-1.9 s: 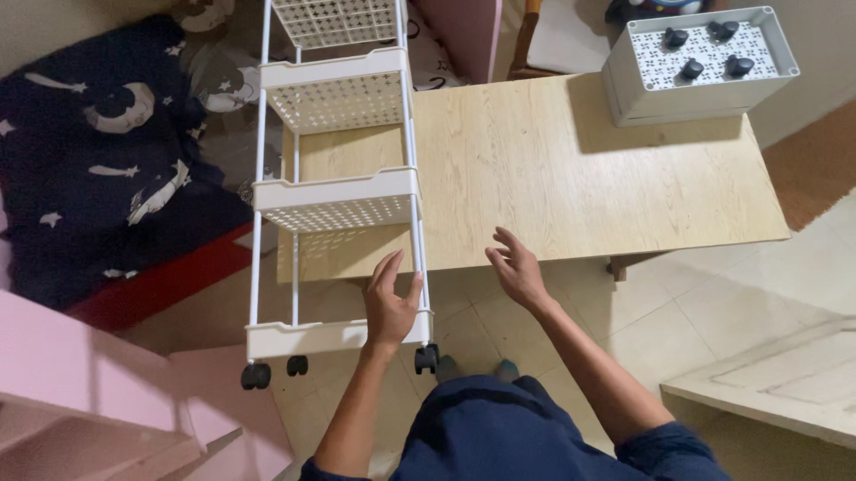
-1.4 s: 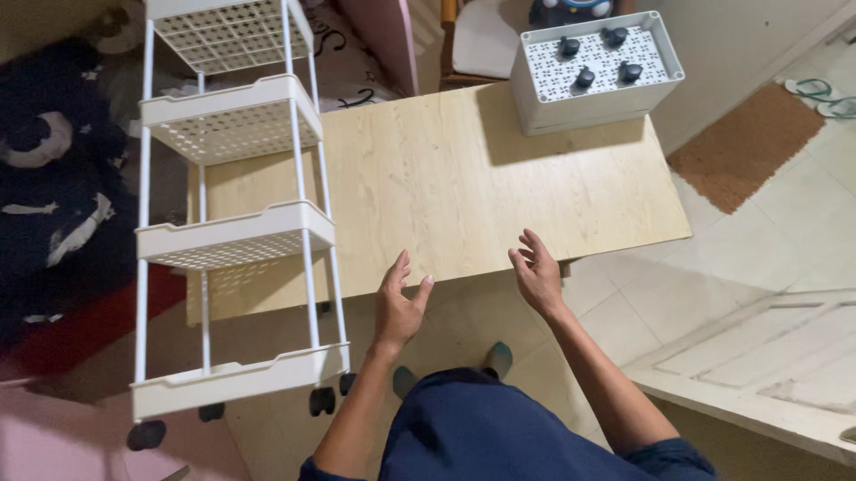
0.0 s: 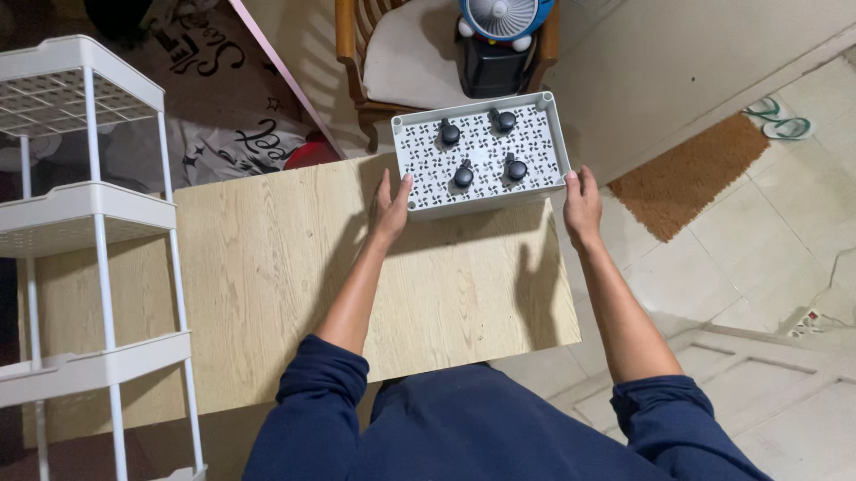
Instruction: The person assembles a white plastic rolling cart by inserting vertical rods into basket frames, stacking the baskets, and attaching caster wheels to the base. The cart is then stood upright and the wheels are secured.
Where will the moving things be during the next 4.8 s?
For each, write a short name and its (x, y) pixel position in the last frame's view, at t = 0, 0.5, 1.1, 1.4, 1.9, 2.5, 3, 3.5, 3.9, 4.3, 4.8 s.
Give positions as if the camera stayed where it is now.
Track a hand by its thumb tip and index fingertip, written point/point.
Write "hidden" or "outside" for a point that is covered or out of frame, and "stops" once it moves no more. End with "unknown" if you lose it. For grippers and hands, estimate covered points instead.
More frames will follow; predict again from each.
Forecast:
white perforated basket tray: (480, 155) (483, 163) (468, 174) (454, 191) (423, 211) (346, 253) (299, 291) (269, 325) (266, 344) (257, 362) (252, 367)
stack of nested white baskets: (481, 176) (484, 182) (468, 189) (455, 204) (426, 220) (355, 260) (309, 294) (279, 327) (275, 345) (265, 362) (259, 368)
black caster wheel: (504, 122) (508, 128) (493, 141) (478, 156) (448, 178) (373, 218) (330, 253) (298, 283) (294, 301) (288, 320) (284, 322)
black caster wheel: (515, 168) (518, 178) (503, 191) (490, 207) (458, 228) (385, 270) (340, 307) (310, 337) (307, 358) (298, 376) (293, 379)
black caster wheel: (449, 132) (451, 143) (435, 154) (421, 170) (390, 191) (314, 233) (268, 269) (235, 304) (231, 324) (222, 341) (218, 345)
black caster wheel: (463, 175) (466, 187) (450, 199) (435, 215) (405, 235) (328, 278) (281, 316) (251, 352) (246, 374) (235, 392) (230, 397)
left hand: (408, 178)/(385, 171) (410, 180)/(420, 178) (395, 192)/(409, 192) (379, 209)/(395, 208) (348, 228)/(365, 224) (271, 271)/(292, 264) (224, 309)/(246, 299) (190, 348)/(214, 332) (187, 370)/(214, 355) (177, 387)/(199, 374) (174, 392)/(194, 379)
right hand: (573, 174)/(584, 166) (571, 166)/(554, 170) (556, 181)/(539, 185) (543, 197)/(531, 197) (512, 220)/(503, 219) (441, 260)/(440, 254) (394, 298)/(394, 290) (364, 324)/(368, 314) (359, 336)/(355, 328) (347, 358)/(348, 344) (341, 362)/(345, 346)

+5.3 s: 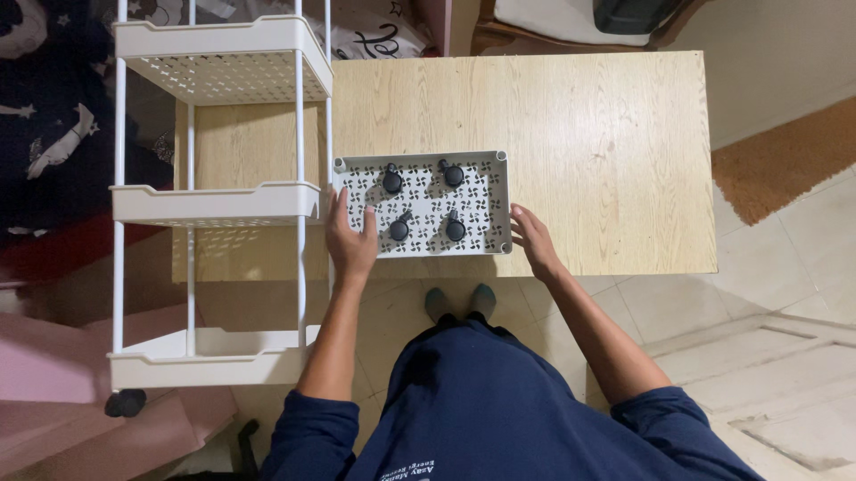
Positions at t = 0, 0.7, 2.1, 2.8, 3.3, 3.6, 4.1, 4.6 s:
black caster wheel: (453, 175) (453, 175) (553, 176) (681, 188) (676, 182) (674, 182) (668, 176) (668, 176)
left hand: (368, 207)/(344, 186) (452, 185)/(440, 167) (555, 185)/(549, 169) (687, 192)/(678, 180) (677, 187)/(668, 177) (675, 187)/(667, 176) (673, 190)/(658, 178) (662, 205)/(651, 189)
right hand: (518, 210)/(509, 204) (485, 180)/(486, 162) (565, 187)/(569, 169) (699, 196)/(701, 183) (695, 188)/(697, 177) (694, 187)/(696, 178) (714, 187)/(717, 176) (684, 204)/(686, 188)

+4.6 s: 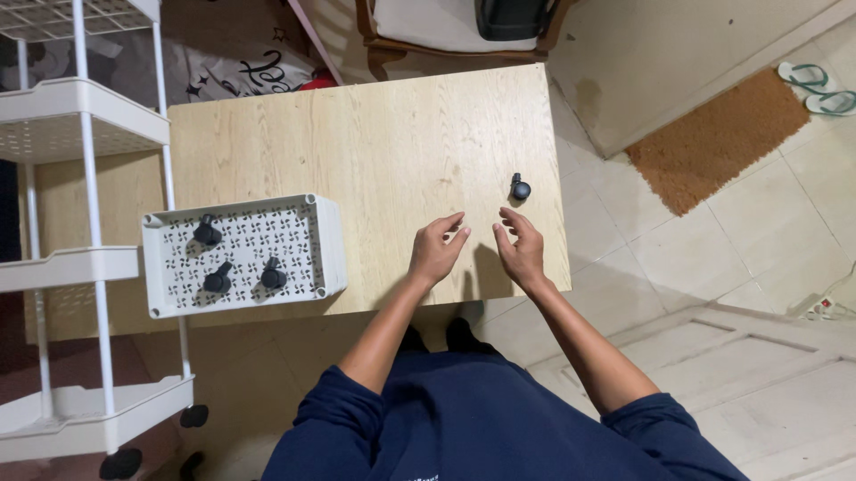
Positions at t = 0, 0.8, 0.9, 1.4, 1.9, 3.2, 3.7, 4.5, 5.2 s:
black caster wheel: (273, 277) (273, 277) (273, 277) (266, 276) (267, 271) (401, 257) (509, 244) (530, 234) (524, 242)
left hand: (467, 229)/(462, 213) (260, 277)/(256, 258) (251, 280)/(247, 261) (257, 285)/(250, 264) (261, 283)/(258, 265) (393, 271)/(392, 252) (505, 256)/(504, 240) (526, 242)/(523, 230) (487, 271)/(484, 258)
right hand: (496, 225)/(501, 208) (314, 262)/(316, 244) (299, 270)/(299, 253) (263, 290)/(265, 271) (266, 289)/(264, 267) (403, 272)/(407, 251) (515, 258)/(520, 239) (537, 245)/(539, 230) (531, 267)/(536, 250)

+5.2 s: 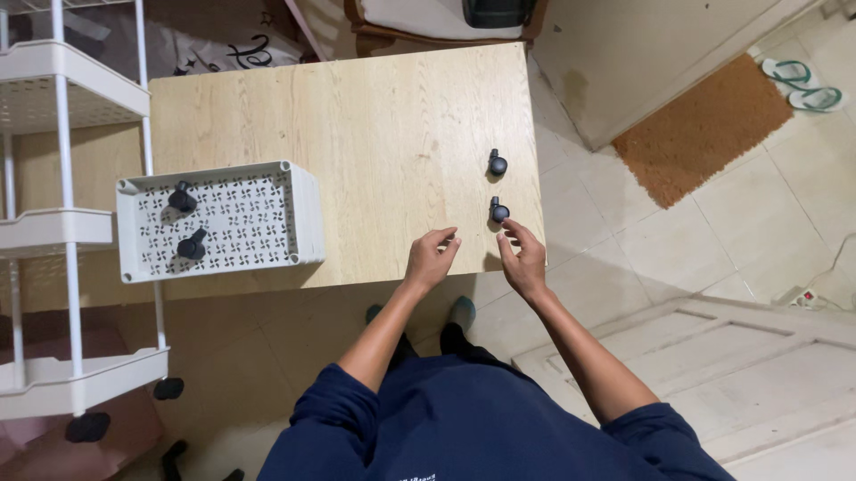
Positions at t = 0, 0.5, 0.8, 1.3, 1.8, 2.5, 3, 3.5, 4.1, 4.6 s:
black caster wheel: (182, 199) (182, 199) (182, 199) (182, 199) (182, 199) (186, 203) (201, 210) (289, 214) (427, 204) (453, 194)
left hand: (457, 240)/(455, 229) (359, 266)/(358, 251) (280, 267)/(280, 251) (180, 251)/(173, 238) (180, 226)/(173, 213) (177, 214)/(175, 207) (192, 226)/(187, 212) (280, 228)/(276, 213) (421, 214)/(417, 200) (447, 201)/(444, 191)
right hand: (500, 235)/(505, 219) (389, 249)/(395, 229) (325, 249)/(330, 228) (246, 239)/(248, 217) (194, 227)/(195, 206) (187, 215)/(193, 197) (207, 224)/(210, 205) (295, 228)/(303, 209) (431, 214)/(436, 199) (458, 203)/(463, 191)

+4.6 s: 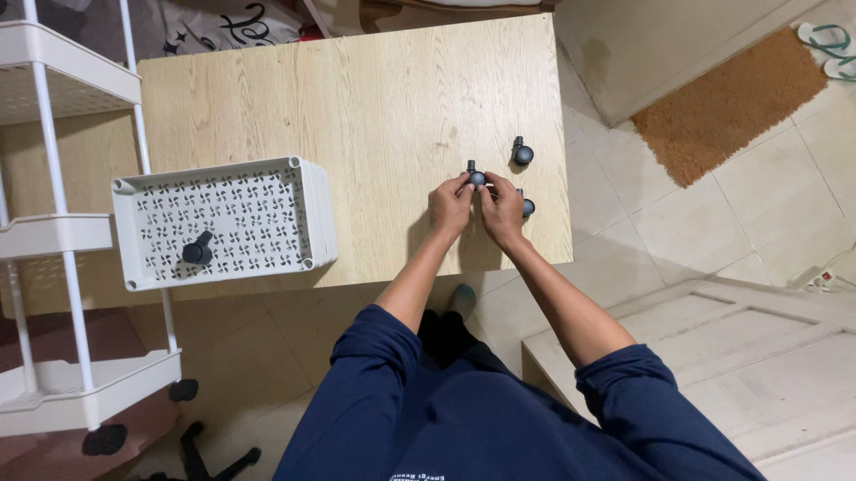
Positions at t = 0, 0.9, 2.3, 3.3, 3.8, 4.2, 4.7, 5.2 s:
black caster wheel: (476, 176) (479, 164) (468, 158) stops
black caster wheel: (197, 251) (197, 251) (197, 251) (206, 239) (209, 242) (211, 236) (274, 230) (422, 228)
left hand: (470, 185)/(466, 173) (473, 175)/(468, 163) (277, 275)/(272, 258) (182, 253)/(179, 236) (195, 253)/(190, 238) (195, 250)/(190, 234) (251, 248)/(246, 229) (412, 241)/(411, 223)
right hand: (482, 186)/(487, 174) (485, 174)/(491, 159) (327, 255)/(334, 233) (198, 260)/(203, 242) (200, 257)/(198, 238) (204, 256)/(199, 235) (264, 251)/(263, 227) (421, 245)/(428, 226)

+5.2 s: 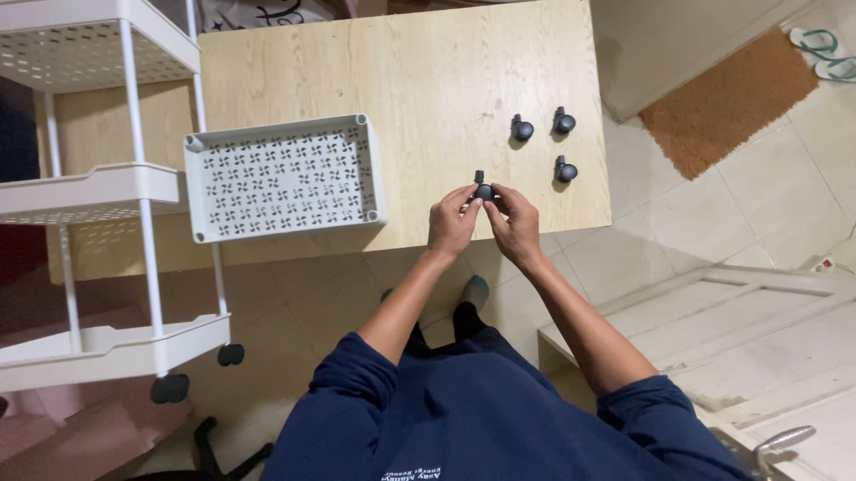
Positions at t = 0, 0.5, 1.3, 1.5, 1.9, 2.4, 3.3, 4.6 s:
white perforated basket tray: (282, 180) (282, 180) (282, 180) (282, 180) (282, 180) (282, 180) (282, 180) (337, 161)
black caster wheel: (483, 190) (523, 180) (521, 179) stops
left hand: (480, 198)/(477, 182) (520, 186)/(515, 174) (518, 185)/(510, 173) (515, 186)/(508, 173) (499, 205)/(490, 191) (436, 216)/(430, 198) (208, 203)/(179, 187) (237, 177)/(235, 162)
right hand: (487, 203)/(494, 184) (529, 188)/(534, 172) (532, 189)/(537, 173) (536, 191)/(541, 177) (528, 203)/(532, 188) (469, 206)/(475, 188) (349, 165)/(368, 148) (432, 143)/(433, 128)

